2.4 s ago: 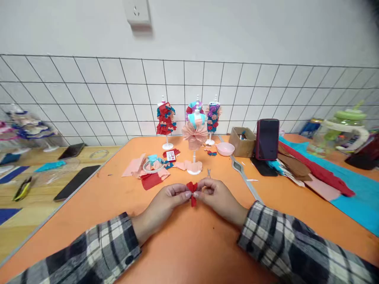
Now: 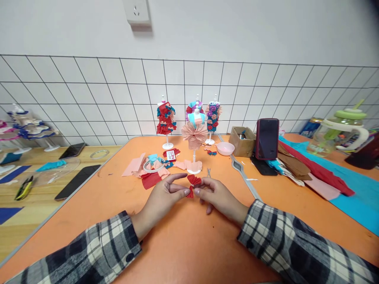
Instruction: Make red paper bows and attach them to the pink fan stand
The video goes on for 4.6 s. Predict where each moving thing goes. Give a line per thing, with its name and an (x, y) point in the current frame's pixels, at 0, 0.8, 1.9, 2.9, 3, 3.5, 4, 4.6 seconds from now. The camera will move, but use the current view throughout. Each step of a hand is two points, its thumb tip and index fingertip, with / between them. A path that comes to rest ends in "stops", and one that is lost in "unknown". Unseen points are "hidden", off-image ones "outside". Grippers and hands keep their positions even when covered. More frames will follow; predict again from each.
red paper bow: (192, 185) (196, 193) (191, 192) (190, 191) (193, 195) (192, 191) (190, 185) (188, 194)
left hand: (191, 191)/(187, 176) (193, 198)/(194, 187) (191, 190)/(191, 191) (193, 190)/(188, 187) (193, 193)/(188, 188) (194, 195)/(189, 184) (190, 193)/(187, 176) (194, 201)/(192, 204)
right hand: (194, 191)/(193, 187) (200, 201)/(195, 199) (195, 190)/(193, 187) (191, 194)/(191, 191) (190, 194)/(192, 193) (194, 192)/(192, 184) (196, 188)/(196, 186) (193, 212)/(186, 176)

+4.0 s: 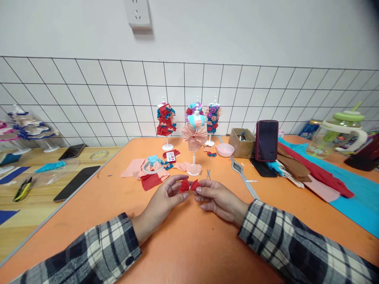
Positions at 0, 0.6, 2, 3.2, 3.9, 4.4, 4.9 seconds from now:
red paper bow: (189, 186) (188, 196) (187, 191) (183, 187) (185, 188) (187, 194) (188, 196)
small scissors: (209, 175) (209, 175) (207, 183) (197, 189) (195, 199) (195, 203) (198, 205)
left hand: (190, 194)/(187, 178) (193, 202)/(192, 206) (190, 193)/(189, 195) (184, 186)/(186, 189) (186, 189)/(187, 191) (190, 195)/(190, 197) (190, 198)/(190, 202)
right hand: (196, 190)/(196, 187) (193, 213)/(186, 178) (211, 185)/(209, 181) (198, 205)/(199, 200) (195, 215)/(199, 204) (193, 220)/(198, 210) (194, 221)/(198, 216)

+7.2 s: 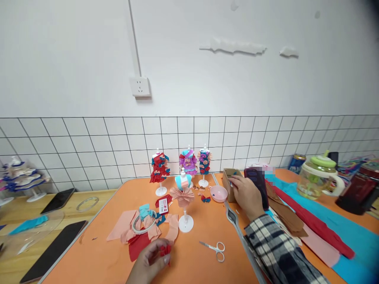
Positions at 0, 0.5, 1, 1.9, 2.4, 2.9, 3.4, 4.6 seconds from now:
red paper bow: (166, 252) (182, 244) (170, 234) (182, 238) (187, 244) (183, 237) (183, 235) (183, 214)
left hand: (170, 254)/(167, 252) (189, 249)/(184, 248) (177, 235)/(172, 235) (184, 241)/(183, 237) (188, 243)/(187, 249) (186, 241)/(185, 239) (183, 241)/(181, 232) unknown
right hand: (234, 185)/(229, 182) (239, 181)/(233, 175) (194, 223)/(191, 223) (187, 234)/(189, 235) (186, 238)/(186, 240) (185, 239)/(187, 239) (189, 229)/(186, 226) (188, 215)/(195, 210)

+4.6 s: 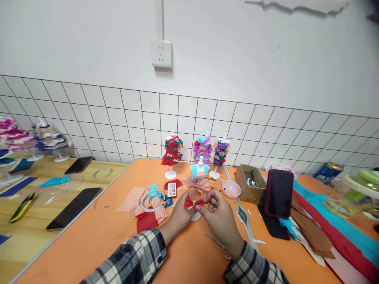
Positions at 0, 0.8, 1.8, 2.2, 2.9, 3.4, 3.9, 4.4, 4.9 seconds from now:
red paper bow: (193, 204) (201, 194) (200, 197) (200, 198) (199, 199) (197, 197) (188, 194) (197, 198) (199, 201)
mini mannequin stand with pink fan: hidden (202, 186) (204, 188) (205, 189) (204, 190) (203, 187) (192, 187) (200, 190) (200, 191)
right hand: (198, 206)/(207, 203) (204, 193)/(213, 193) (212, 196)/(215, 193) (208, 198)/(213, 192) (210, 196)/(214, 179) (213, 195)/(214, 175) (223, 205)/(214, 199) (207, 207)/(201, 201) (209, 198)/(205, 197)

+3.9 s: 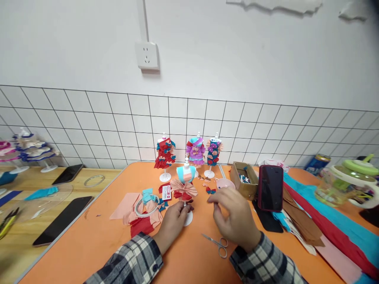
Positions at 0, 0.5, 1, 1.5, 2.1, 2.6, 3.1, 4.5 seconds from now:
red paper bow: (183, 196) (190, 200) (192, 203) (192, 201) (188, 189) (196, 187) hidden (190, 236)
mini mannequin stand with pink fan: (185, 189) (192, 191) (192, 192) (193, 193) (191, 182) (196, 180) (196, 235) (193, 237)
small scissors: (217, 245) (217, 245) (217, 245) (217, 245) (212, 239) (220, 244) (220, 244) hidden
left hand: (189, 206)/(192, 208) (193, 209)/(194, 215) (192, 211)/(195, 217) (194, 210)/(197, 216) (192, 200)/(189, 206) (199, 216)/(203, 227) unknown
right hand: (215, 205)/(206, 199) (200, 207)/(194, 202) (201, 199)/(198, 198) (204, 195)/(202, 197) (222, 240)/(217, 243) (227, 188)/(228, 185) (204, 219)/(200, 219) (191, 230)/(191, 228)

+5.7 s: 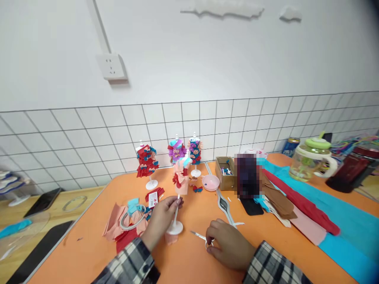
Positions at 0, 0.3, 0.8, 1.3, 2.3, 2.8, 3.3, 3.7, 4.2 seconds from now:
red paper bow: (176, 181) (173, 175) (171, 184) (174, 188) stops
mini mannequin stand with pink fan: (181, 179) (178, 171) (172, 178) (175, 180) stops
small scissors: (203, 237) (202, 235) (205, 231) (207, 228) (209, 230) stops
red paper sheet: (126, 240) (126, 240) (126, 240) (126, 240) (130, 253) (158, 274) (164, 250) (163, 236) (163, 253)
small pale pink strip: (239, 224) (239, 224) (239, 224) (239, 224) (239, 224) (239, 224) (239, 224) (235, 223) (220, 208)
left hand: (180, 202)/(181, 205) (176, 193)/(176, 190) (177, 194)/(177, 193) (181, 198)/(179, 194) (128, 228)/(136, 224) (153, 253)/(160, 246) (161, 262)/(163, 242) (162, 249)/(158, 227) (163, 258)/(167, 243)
right hand: (209, 249)/(208, 245) (209, 249)/(208, 245) (213, 242)/(211, 243) (205, 237)/(205, 238) (136, 274)/(132, 262) (159, 281)/(160, 266) (201, 238)/(196, 233) (240, 226)/(234, 224) (218, 221)/(216, 222)

